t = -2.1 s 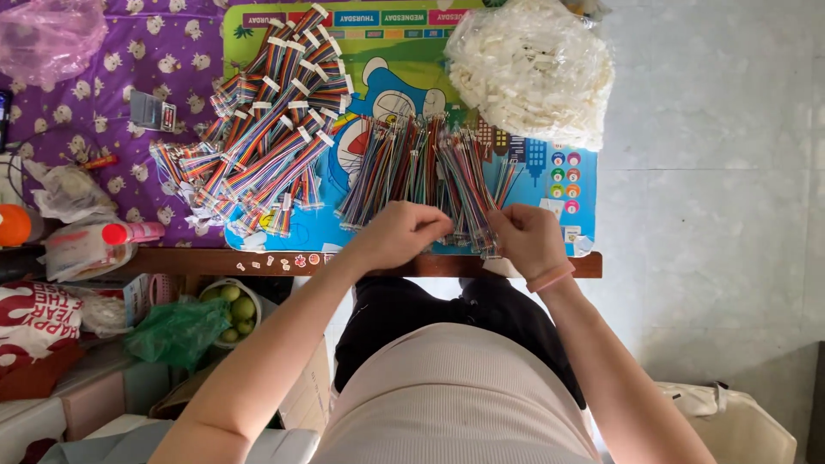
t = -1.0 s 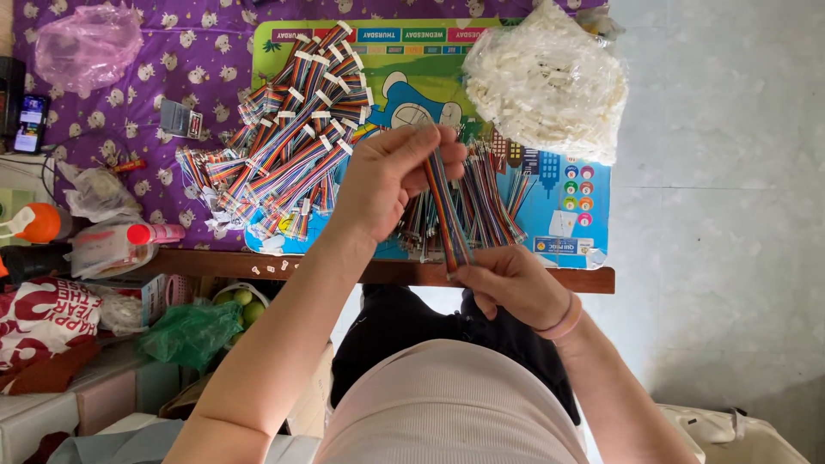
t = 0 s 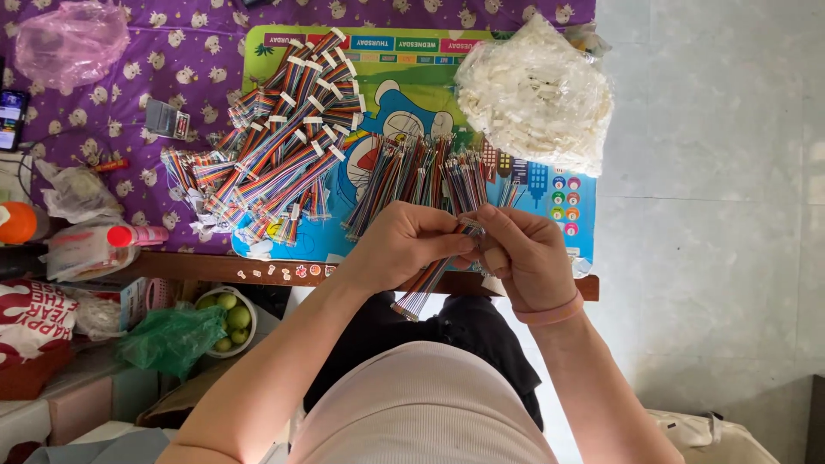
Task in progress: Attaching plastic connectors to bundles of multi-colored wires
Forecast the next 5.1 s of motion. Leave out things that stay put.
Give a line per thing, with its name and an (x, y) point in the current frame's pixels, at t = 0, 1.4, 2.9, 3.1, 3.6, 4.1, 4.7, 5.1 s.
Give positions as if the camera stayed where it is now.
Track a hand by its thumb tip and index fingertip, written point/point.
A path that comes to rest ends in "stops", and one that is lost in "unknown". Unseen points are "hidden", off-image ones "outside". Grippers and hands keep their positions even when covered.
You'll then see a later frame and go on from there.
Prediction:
multi-colored wire bundle: (436, 272) (420, 269) (400, 270) (403, 271) (411, 268) (405, 270) (410, 270) (402, 277)
small white plastic connector: hidden (484, 229) (476, 257) (477, 258) (485, 263) (482, 264) (480, 262) (469, 269)
left hand: (475, 246)/(473, 253) (465, 252)/(468, 254) (460, 273)/(458, 276) (460, 271)/(457, 277) (467, 274)/(468, 276) (466, 274)/(466, 276) (464, 275)/(461, 285) (460, 280)/(458, 293)
right hand: (481, 208)/(463, 216) (482, 243)/(475, 212) (486, 260)/(470, 251) (487, 262)/(472, 249) (495, 269)/(481, 253) (488, 271)/(477, 254) (482, 271)/(481, 260) (470, 277)/(468, 269)

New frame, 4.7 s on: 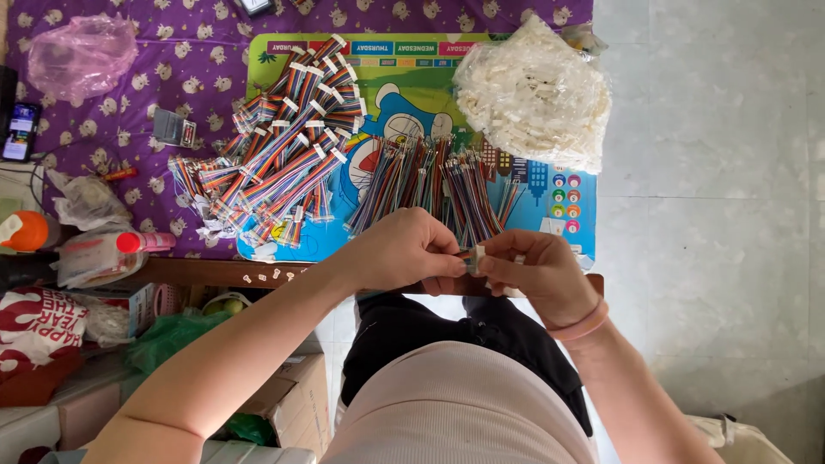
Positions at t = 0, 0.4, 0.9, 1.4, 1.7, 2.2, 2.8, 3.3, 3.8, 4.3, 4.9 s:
multi-colored wire bundle: (410, 267) (400, 275) (398, 278) (409, 284) (412, 281) (406, 273) (412, 274) (418, 275) (395, 288) (400, 279) (307, 160)
small white plastic connector: (480, 259) (467, 267) (463, 268) (473, 276) (477, 267) (469, 259) (476, 263) (480, 264) (466, 267) (465, 264) (348, 123)
left hand: (462, 270)/(460, 280) (458, 275)/(457, 288) (448, 266)/(442, 289) (457, 272)/(452, 297) (466, 265)/(457, 289) (459, 265)/(450, 279) (457, 256)/(452, 270) (462, 243)/(462, 258) (445, 259)/(444, 268) (448, 252)/(451, 268) (340, 144)/(338, 140)
right hand: (481, 267)/(480, 257) (469, 273)/(468, 266) (466, 272)/(463, 266) (471, 280)/(471, 274) (475, 272)/(473, 265) (469, 263)/(469, 257) (475, 269)/(473, 261) (478, 264)/(474, 260) (465, 272)/(464, 264) (465, 271)/(462, 262) (489, 247)/(506, 243)

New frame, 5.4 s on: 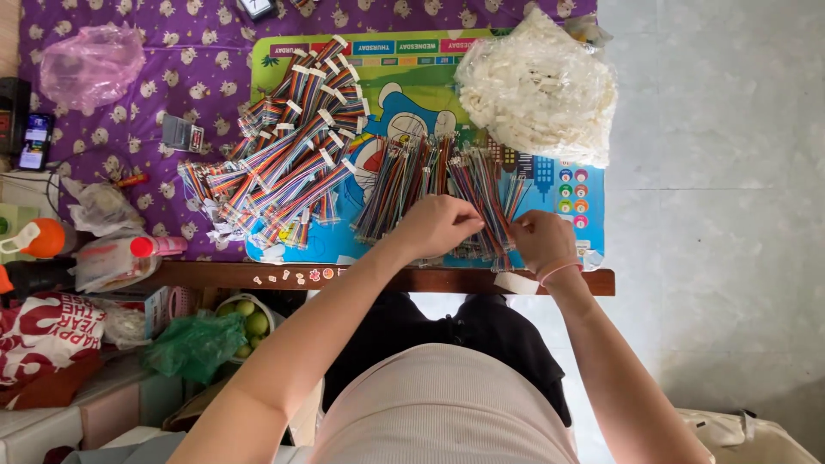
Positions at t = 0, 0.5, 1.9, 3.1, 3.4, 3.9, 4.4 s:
multi-colored wire bundle: (494, 209) (491, 210) (469, 162) (444, 190) (446, 234) (450, 251) (455, 257)
left hand: (484, 225)/(481, 229) (485, 232)/(483, 240) (474, 187)/(482, 204) (419, 122)/(435, 119) (487, 183)/(476, 210) (485, 216)/(487, 218) (485, 219)/(486, 225)
right hand: (509, 226)/(513, 229) (474, 260)/(506, 255) (481, 215)/(478, 230) (480, 242)/(482, 261) (492, 172)/(475, 176) (484, 187)/(480, 190) (491, 184)/(474, 183)

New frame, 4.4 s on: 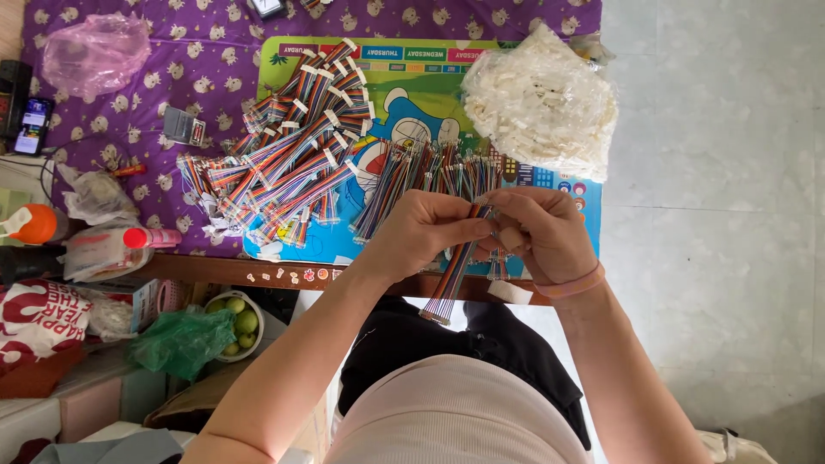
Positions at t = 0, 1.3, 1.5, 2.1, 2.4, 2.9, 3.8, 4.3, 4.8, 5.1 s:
multi-colored wire bundle: (456, 264) (427, 270) (432, 273) (412, 273) (409, 274) (417, 268) (403, 254) (400, 260) (413, 275) (417, 271)
small white plastic connector: hidden (488, 239) (490, 241) (482, 251) (478, 253) (490, 250) (475, 243) (469, 245) (476, 261) (489, 254)
left hand: (488, 228)/(488, 235) (476, 258)/(478, 260) (480, 261)/(482, 265) (470, 274)/(463, 276) (467, 271)/(460, 275) (478, 264)/(472, 266) (459, 253)/(461, 256) (450, 256)/(449, 264) (466, 269)/(467, 279) (468, 247)/(471, 259)
right hand: (495, 194)/(478, 192) (483, 247)/(480, 223) (489, 239)/(483, 232) (493, 255)/(481, 239) (492, 256)/(479, 239) (504, 253)/(492, 237) (487, 247)/(478, 235) (474, 248)/(470, 239) (477, 266)/(475, 259) (491, 259)/(487, 252)

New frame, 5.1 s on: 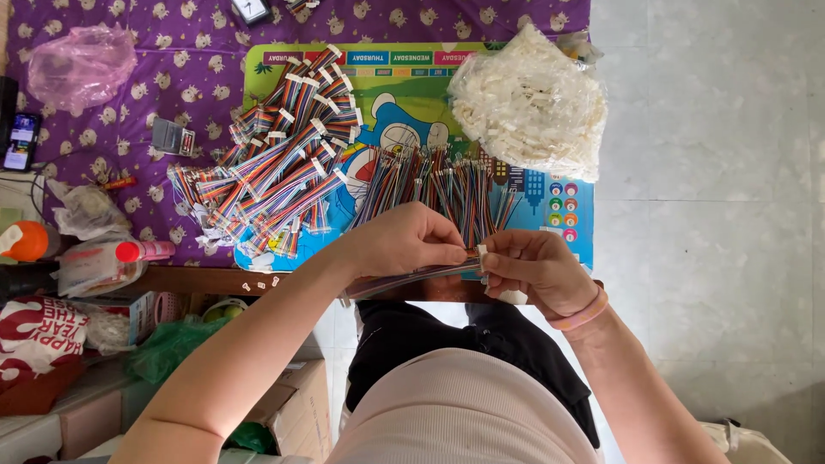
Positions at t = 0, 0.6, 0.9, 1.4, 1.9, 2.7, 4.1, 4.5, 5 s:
multi-colored wire bundle: (410, 277) (410, 270) (409, 268) (419, 235) (418, 190) (415, 191) hidden hidden hidden
small white plastic connector: (482, 258) (475, 256) (474, 258) (482, 228) (475, 184) (471, 178) hidden hidden hidden
handful of white plastic connectors: hidden hidden hidden hidden hidden hidden (521, 104) (552, 85) hidden
left hand: (460, 253)/(463, 264) (455, 256)/(452, 270) (454, 251)/(448, 265) (472, 218)/(465, 239) (463, 182)/(464, 192) (463, 179)/(450, 197) (486, 260)/(489, 226) (492, 269)/(493, 241) (480, 222)/(485, 211)
right hand: (485, 263)/(480, 255) (475, 260)/(475, 253) (473, 264)/(472, 258) (483, 235)/(484, 231) (476, 192)/(475, 187) (470, 182)/(471, 180) (521, 98)/(518, 96) (557, 65)/(550, 70) (508, 218)/(496, 242)

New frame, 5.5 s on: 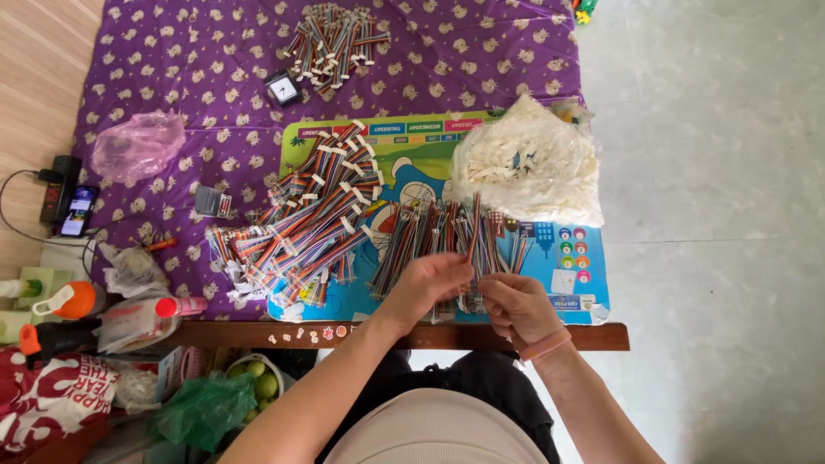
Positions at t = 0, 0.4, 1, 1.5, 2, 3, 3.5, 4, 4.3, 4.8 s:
multi-colored wire bundle: (474, 245) (465, 250) (450, 250) (454, 297) (465, 300) (440, 295) (429, 286) (448, 311) (437, 311) (419, 316)
handful of white plastic connectors: hidden hidden hidden hidden hidden (497, 277) (496, 273) (518, 291) (517, 304) hidden
left hand: (473, 267)/(474, 273) (489, 275)/(489, 279) (451, 224)/(459, 221) (489, 259)/(493, 267) (493, 263)/(498, 271) (465, 260)/(477, 269) (452, 251)/(463, 260) (491, 291)/(494, 302) (483, 290)/(488, 300) (478, 305)/(475, 313)
right hand: (480, 284)/(478, 290) (480, 296)/(475, 301) (487, 297)/(487, 307) (492, 232)/(478, 236) (502, 233)/(488, 240) (477, 236)/(464, 248) (504, 244)/(473, 235) (499, 277)/(485, 257) (489, 280)/(480, 270) (481, 296)/(471, 283)

